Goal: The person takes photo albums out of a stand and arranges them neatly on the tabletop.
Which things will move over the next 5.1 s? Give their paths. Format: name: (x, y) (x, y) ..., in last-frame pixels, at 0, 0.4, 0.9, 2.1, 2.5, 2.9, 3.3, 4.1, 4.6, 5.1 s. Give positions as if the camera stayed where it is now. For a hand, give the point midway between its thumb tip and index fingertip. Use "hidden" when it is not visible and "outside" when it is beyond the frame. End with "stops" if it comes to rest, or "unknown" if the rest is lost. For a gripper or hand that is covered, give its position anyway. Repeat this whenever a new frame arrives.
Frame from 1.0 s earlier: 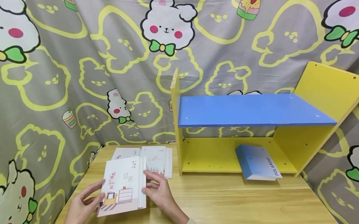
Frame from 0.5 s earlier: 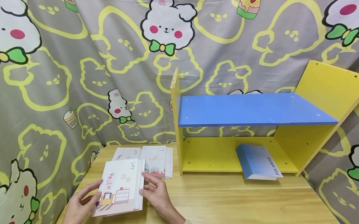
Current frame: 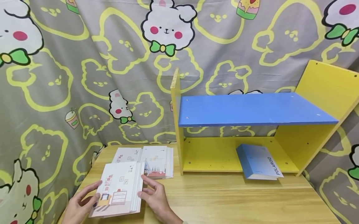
stack of white illustrated albums: (117, 189) (115, 191) (112, 196) (113, 202) (112, 205) (111, 207) (110, 208) (110, 210) (111, 210) (114, 211)
left hand: (100, 188) (97, 191) (94, 196) (89, 204) (88, 207) (90, 208) (89, 209) (94, 209) (96, 208) (96, 207)
right hand: (139, 187) (136, 190) (133, 194) (130, 202) (127, 204) (128, 205) (128, 206) (129, 209) (132, 211) (132, 210)

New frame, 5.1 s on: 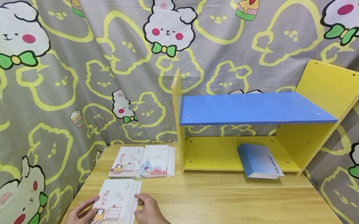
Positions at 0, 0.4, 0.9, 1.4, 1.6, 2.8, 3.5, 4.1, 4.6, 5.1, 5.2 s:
left hand: (100, 204) (98, 196) (107, 184) (118, 175) (123, 173) (151, 162) (158, 160) (163, 158) (168, 157) (174, 158) (175, 158)
right hand: (134, 207) (135, 199) (142, 193) (149, 187) (153, 184) (173, 174) (184, 169) (196, 161) (198, 159) (205, 157) (206, 157)

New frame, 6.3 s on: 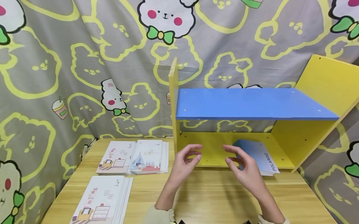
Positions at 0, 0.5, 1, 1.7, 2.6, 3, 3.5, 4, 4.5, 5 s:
left hand: (203, 153) (214, 156) (224, 158) (235, 163) (244, 167) (247, 168) (247, 166) (250, 164) stops
right hand: (226, 154) (238, 152) (249, 153) (260, 154) (271, 160) (275, 164) (275, 166) (273, 166) (269, 166) (267, 167)

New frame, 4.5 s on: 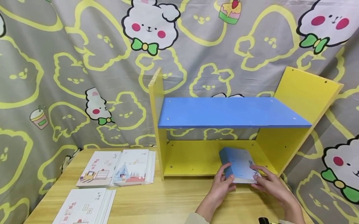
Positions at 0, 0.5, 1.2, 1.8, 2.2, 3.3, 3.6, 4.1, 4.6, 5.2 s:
stack of blue Polaroid albums: (240, 166) (239, 166) (238, 168) (239, 168) (242, 167) (247, 166) (248, 165) (251, 166) stops
left hand: (234, 170) (234, 172) (234, 175) (233, 176) (233, 175) (238, 178) (239, 177) (241, 178) (241, 178) (238, 180)
right hand: (252, 173) (251, 173) (251, 173) (253, 173) (255, 174) (264, 173) (266, 172) stops

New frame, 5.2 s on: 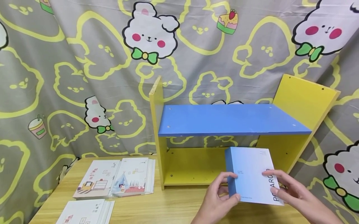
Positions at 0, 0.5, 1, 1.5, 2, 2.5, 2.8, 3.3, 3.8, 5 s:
stack of blue Polaroid albums: (252, 175) (246, 177) (234, 179) (225, 182) (214, 188) (204, 192) (198, 195) (188, 200) (181, 202) (157, 207)
left hand: (241, 188) (234, 190) (221, 191) (210, 192) (199, 196) (189, 199) (184, 203) (173, 207) (166, 210) (141, 217)
right hand: (270, 180) (263, 183) (251, 185) (240, 188) (228, 193) (218, 197) (211, 199) (201, 206) (193, 208) (168, 213)

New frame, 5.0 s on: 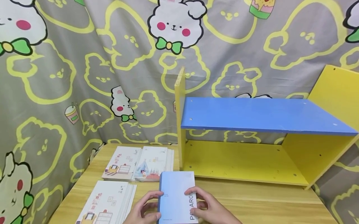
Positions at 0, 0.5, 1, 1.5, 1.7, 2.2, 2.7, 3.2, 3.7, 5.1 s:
stack of blue Polaroid albums: (177, 197) (166, 199) (159, 201) (155, 204) (153, 206) (151, 208) stops
left hand: (162, 204) (151, 204) (145, 206) (141, 210) (138, 212) (136, 213) (136, 213) (138, 212) (138, 214) (140, 210)
right hand: (188, 204) (177, 206) (170, 208) (166, 211) (164, 213) (162, 215) (161, 216) (161, 216) (160, 216) (170, 205)

